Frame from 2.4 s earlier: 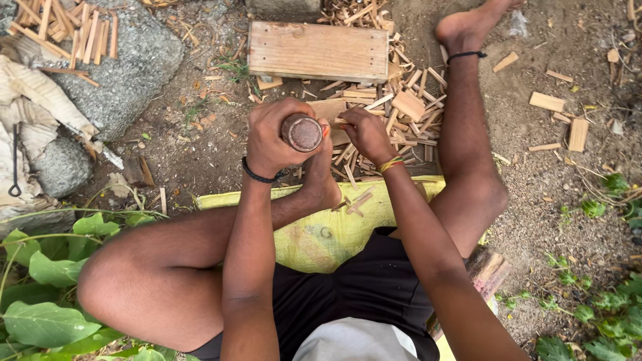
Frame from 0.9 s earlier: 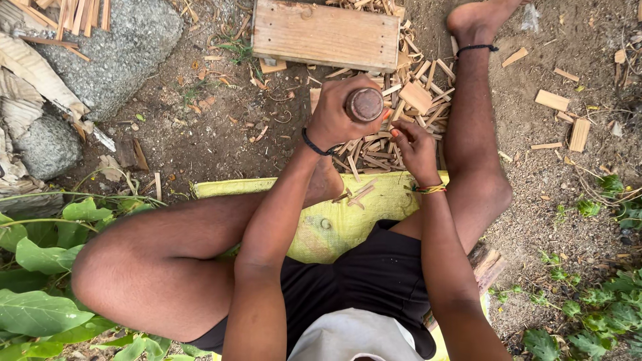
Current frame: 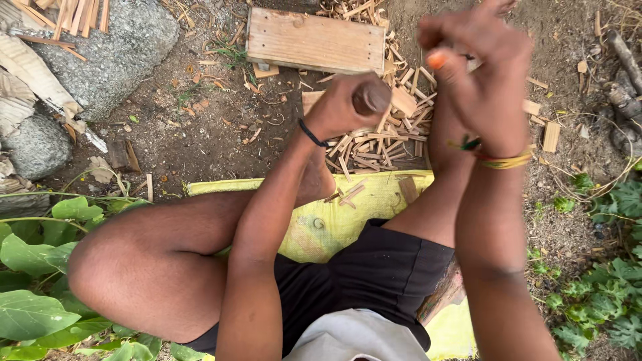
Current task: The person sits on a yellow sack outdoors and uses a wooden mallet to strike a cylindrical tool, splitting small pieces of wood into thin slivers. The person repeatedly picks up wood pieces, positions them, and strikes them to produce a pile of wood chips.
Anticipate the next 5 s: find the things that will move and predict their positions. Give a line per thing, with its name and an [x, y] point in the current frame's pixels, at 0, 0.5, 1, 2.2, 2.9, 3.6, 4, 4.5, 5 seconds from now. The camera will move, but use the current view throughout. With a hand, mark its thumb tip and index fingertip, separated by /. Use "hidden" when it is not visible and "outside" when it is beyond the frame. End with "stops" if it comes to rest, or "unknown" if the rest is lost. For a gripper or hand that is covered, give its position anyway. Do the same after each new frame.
chisel with round wooden handle: [372, 97] [369, 84] [354, 97] [352, 81] [379, 70] [347, 78] [351, 78] [353, 82] [354, 88]
left hand: [385, 113]/[383, 94] [385, 110]/[382, 85] [369, 107]/[364, 85] [367, 108]/[368, 84] [382, 93]/[381, 64] [366, 101]/[359, 80] [371, 91]/[361, 72] [372, 94]/[360, 81] [371, 103]/[362, 88]
right hand: [422, 53]/[423, 33] [365, 8]/[390, 17] [347, 34]/[347, 46] [363, 66]/[366, 60] [352, 71]/[374, 71] [363, 54]/[356, 63] [372, 52]/[360, 53] [398, 58]/[388, 58] [400, 68]/[400, 60]

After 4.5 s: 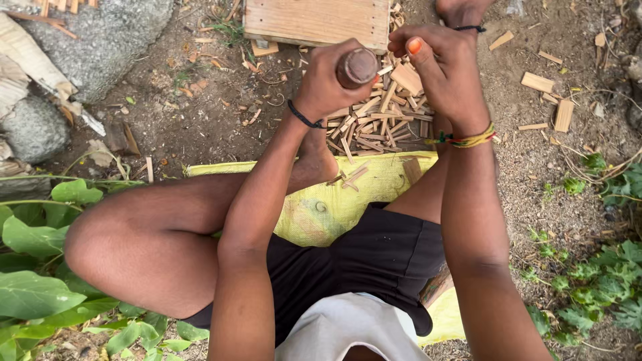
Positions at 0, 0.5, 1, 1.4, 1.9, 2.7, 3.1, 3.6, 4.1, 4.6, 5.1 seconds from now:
chisel with round wooden handle: [358, 67] [359, 74] [388, 84] [354, 38] [349, 41] [321, 63] [293, 72] [283, 83] [304, 91] [302, 94] [312, 85]
pale wood strip: hidden hidden hidden hidden hidden hidden hidden hidden hidden [365, 116] [342, 100]
left hand: [377, 81]/[366, 67] [377, 90]/[368, 74] [388, 102]/[388, 75] [374, 66]/[369, 39] [370, 65]/[361, 39] [348, 82]/[341, 73] [334, 70]/[323, 63] [320, 75]/[309, 66] [328, 88]/[315, 72] [328, 86]/[313, 75] [337, 89]/[323, 73]
right hand: [406, 41]/[396, 42] [408, 52]/[408, 44] [403, 61]/[406, 48] [398, 49]/[406, 33] [417, 43]/[421, 45] [379, 71]/[379, 78] [352, 100]/[355, 87] [385, 78]/[373, 76] [362, 122]/[366, 110] [378, 114]/[376, 105] [347, 99]/[350, 79]

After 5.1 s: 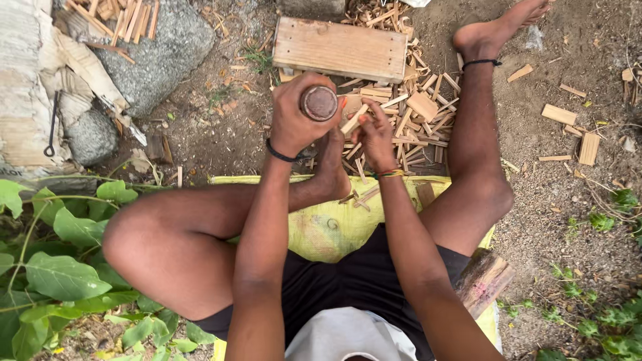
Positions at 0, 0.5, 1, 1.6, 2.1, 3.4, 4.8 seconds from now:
chisel with round wooden handle: [319, 103] [337, 101] [348, 106] [318, 104] [330, 106] [380, 97] [368, 91]
pale wood strip: [354, 119] [339, 149] [343, 136] [347, 119] hidden hidden hidden
left hand: [343, 107]/[329, 92] [357, 114]/[341, 86] [363, 112]/[348, 88] [342, 102]/[324, 88] [347, 107]/[332, 89] [395, 112]/[386, 92] [383, 127]/[380, 117]
right hand: [358, 118]/[362, 100] [340, 139]/[340, 133] [344, 137]/[345, 126] [348, 127]/[349, 126] [348, 122]/[348, 119] [393, 143]/[392, 140] [318, 36]/[346, 45]

